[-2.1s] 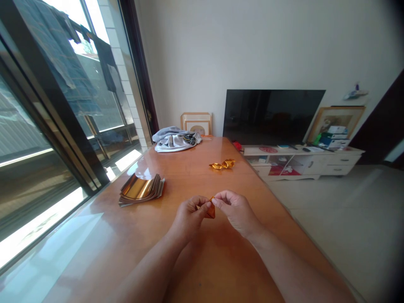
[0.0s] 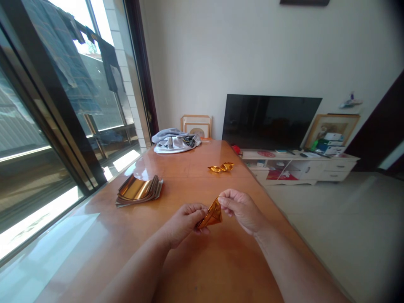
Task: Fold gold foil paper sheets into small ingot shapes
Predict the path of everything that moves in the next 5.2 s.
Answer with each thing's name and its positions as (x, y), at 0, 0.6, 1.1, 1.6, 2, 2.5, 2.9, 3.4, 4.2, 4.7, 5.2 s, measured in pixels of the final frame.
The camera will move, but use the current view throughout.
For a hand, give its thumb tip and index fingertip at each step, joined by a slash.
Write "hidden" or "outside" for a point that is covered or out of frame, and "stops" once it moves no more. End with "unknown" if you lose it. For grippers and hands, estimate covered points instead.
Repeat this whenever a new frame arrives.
folded gold foil ingot: (211, 215) (209, 205) (211, 205) (211, 207) (213, 207) (210, 197) stops
left hand: (211, 211)/(213, 220) (206, 208)/(206, 218) (207, 209)/(205, 220) (206, 213)/(204, 219) (204, 213)/(206, 216) (205, 204)/(200, 197) (202, 202)/(197, 202) (201, 203)/(199, 203) (204, 201)/(203, 195) stops
right hand: (221, 200)/(222, 204) (222, 197)/(220, 200) (221, 202)/(223, 202) (219, 207)/(222, 203) (220, 209)/(221, 208) (221, 199)/(223, 201) (219, 200)/(221, 201) (220, 201)/(222, 194) (217, 202)/(214, 193) stops

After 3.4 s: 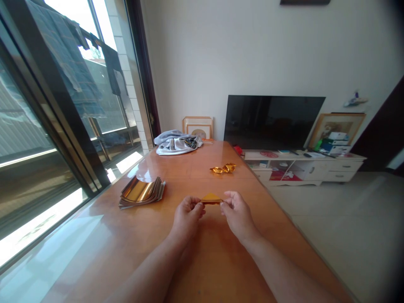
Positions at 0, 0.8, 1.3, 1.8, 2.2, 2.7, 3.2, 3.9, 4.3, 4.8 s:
left hand: (204, 204)/(201, 204) (206, 203)/(205, 197) (205, 205)/(205, 197) (206, 205)/(207, 198) (206, 205)/(208, 199) (205, 207)/(207, 200) (205, 208)/(208, 200) (207, 210)/(207, 205) stops
right hand: (222, 203)/(224, 195) (220, 204)/(216, 195) (219, 205)/(215, 195) (219, 205)/(215, 195) (219, 205)/(214, 197) (218, 206)/(215, 202) (218, 206)/(214, 200) (219, 204)/(221, 203) stops

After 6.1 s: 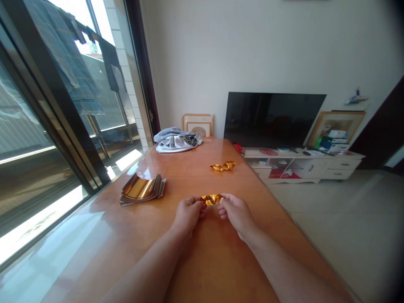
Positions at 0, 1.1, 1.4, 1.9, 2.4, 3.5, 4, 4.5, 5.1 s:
left hand: (204, 205)/(207, 202) (203, 203)/(204, 196) (202, 202)/(205, 195) (204, 205)/(206, 193) (205, 207)/(210, 196) (202, 206)/(208, 203) stops

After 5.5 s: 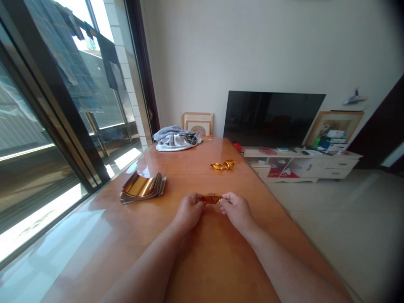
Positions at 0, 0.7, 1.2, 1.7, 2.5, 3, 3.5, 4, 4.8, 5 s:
folded gold foil ingot: (211, 199) (215, 193) (217, 190) (223, 186) (225, 171) (225, 166) (225, 166) (226, 168) (196, 188) (196, 190)
left hand: (203, 206)/(207, 201) (203, 192)/(204, 193) (201, 192)/(202, 190) (199, 193)/(199, 193) (202, 195)/(201, 200) (202, 195)/(202, 201) (201, 195)/(201, 202) (201, 195)/(201, 202) (185, 179)/(194, 178) (186, 180)/(195, 180)
right hand: (221, 200)/(220, 201) (224, 196)/(224, 199) (227, 195)/(225, 197) (231, 191)/(232, 191) unknown

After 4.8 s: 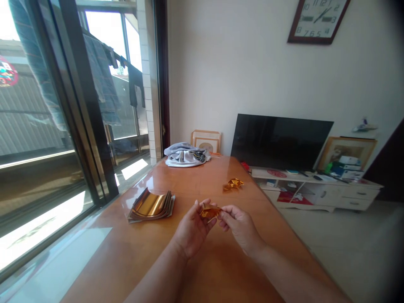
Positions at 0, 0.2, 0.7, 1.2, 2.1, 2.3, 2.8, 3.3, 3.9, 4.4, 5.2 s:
folded gold foil ingot: (210, 213) (210, 215) (211, 215) (217, 210) (219, 212) (219, 211) (219, 211) (218, 210) (219, 210) (226, 210) (240, 194)
left hand: (200, 202)/(208, 201) (200, 203)/(210, 203) (202, 204)/(211, 205) (207, 212)/(204, 203) (220, 222)/(219, 212) (221, 220)/(221, 212) (223, 220)/(221, 214) (221, 219)/(218, 214) (217, 220)/(215, 211) (212, 217)/(207, 212) (212, 218)/(209, 214)
right hand: (221, 211)/(220, 214) (220, 213)/(220, 217) (221, 214)/(222, 219) (227, 215)/(227, 220) (229, 217)/(228, 220) (229, 216)/(228, 220) (229, 214)/(227, 216) (228, 215)/(224, 215) (228, 215)/(226, 212) (233, 213)/(234, 212) (248, 195)/(247, 193)

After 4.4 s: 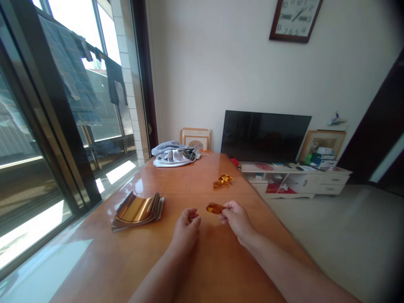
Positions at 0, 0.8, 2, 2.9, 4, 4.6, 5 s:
folded gold foil ingot: (215, 209) (229, 190) (229, 184) (223, 186) (227, 188) stops
left hand: (202, 217)/(197, 211) (202, 217)/(199, 214) (202, 218)/(200, 215) (201, 219)/(200, 215) (148, 201)/(150, 202) (147, 211)/(150, 211) (145, 211)/(149, 217)
right hand: (223, 211)/(224, 210) (238, 191)/(237, 189) (237, 188)/(236, 189) (228, 188)/(226, 188) (239, 224)/(239, 232) (239, 227)/(240, 236) (238, 228)/(240, 237)

